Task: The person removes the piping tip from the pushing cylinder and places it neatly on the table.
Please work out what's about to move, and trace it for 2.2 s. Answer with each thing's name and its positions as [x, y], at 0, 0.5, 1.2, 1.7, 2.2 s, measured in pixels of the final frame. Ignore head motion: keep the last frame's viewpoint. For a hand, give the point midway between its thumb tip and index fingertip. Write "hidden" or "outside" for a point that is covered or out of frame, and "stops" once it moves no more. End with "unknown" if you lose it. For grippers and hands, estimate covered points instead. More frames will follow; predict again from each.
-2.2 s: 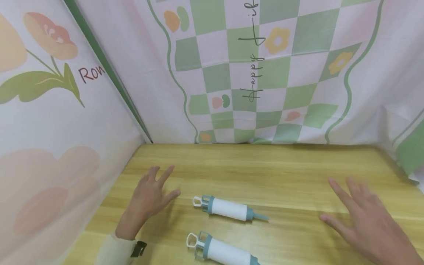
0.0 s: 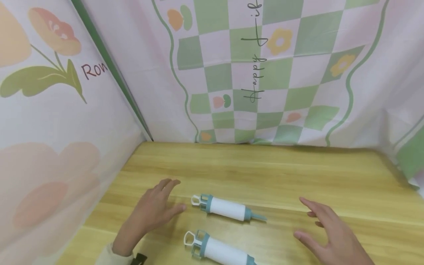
left hand: [193, 193] [195, 198] [198, 208] [200, 213] [203, 224]
right hand: [306, 215] [297, 218] [285, 232] [284, 238] [280, 245]

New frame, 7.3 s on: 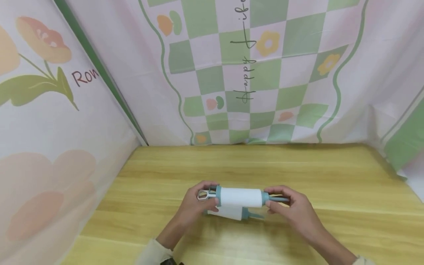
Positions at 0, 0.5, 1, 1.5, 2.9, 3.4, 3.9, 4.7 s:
white piping cylinder with plunger: [237, 197] [239, 186] [243, 182] [244, 182] [240, 184] stops
teal piping tip with collar: [268, 198] [269, 188] [272, 183] [273, 184] [270, 185] stops
left hand: [228, 193] [230, 182] [234, 179] [235, 178] [232, 181] stops
right hand: [273, 197] [275, 185] [279, 178] [279, 181] [277, 183] [281, 178] [279, 182] [281, 179]

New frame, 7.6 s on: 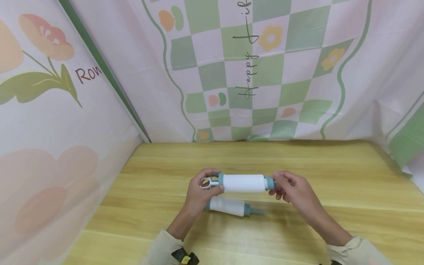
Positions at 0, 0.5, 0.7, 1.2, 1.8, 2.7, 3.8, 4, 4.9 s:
white piping cylinder with plunger: [240, 183] [239, 183] [238, 183] [237, 182] [238, 180] [232, 168] [226, 158] [224, 158] [228, 167]
teal piping tip with collar: [271, 183] [270, 183] [270, 182] [271, 181] [279, 179] [279, 181] [277, 182] stops
left hand: [231, 179] [230, 179] [229, 179] [228, 179] [228, 177] [223, 167] [220, 160] [219, 160] [223, 166]
right hand: [281, 175] [278, 179] [278, 179] [279, 180] [289, 178] [289, 180] [287, 181] [286, 181] [284, 183]

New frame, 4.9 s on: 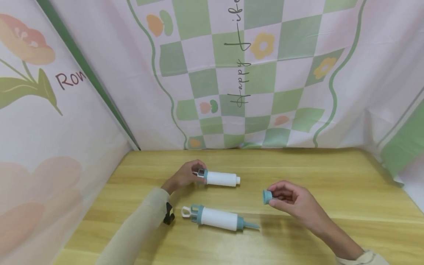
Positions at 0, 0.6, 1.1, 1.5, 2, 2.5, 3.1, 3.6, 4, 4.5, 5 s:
teal piping tip with collar: [268, 197] [266, 198] [265, 199] [266, 199] [264, 201] [261, 203] [261, 204] [259, 205] [258, 206] [255, 207] [253, 207]
left hand: [215, 176] [214, 176] [209, 171] [205, 170] [211, 174] [219, 180] [230, 189] [234, 194] [239, 199] [248, 205] [254, 207]
right hand: [277, 196] [275, 197] [275, 197] [276, 198] [274, 199] [272, 201] [272, 202] [270, 203] [268, 205] [265, 206] [264, 206]

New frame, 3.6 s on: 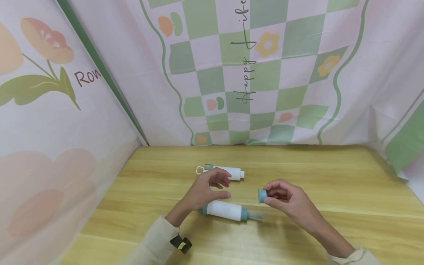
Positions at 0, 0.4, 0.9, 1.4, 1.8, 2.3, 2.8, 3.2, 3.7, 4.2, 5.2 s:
teal piping tip with collar: [263, 196] [261, 197] [258, 198] [257, 198] [257, 199] [257, 200] [255, 196] stops
left hand: [239, 186] [243, 190] [252, 195] [257, 198] [262, 200] [263, 201] [260, 197] stops

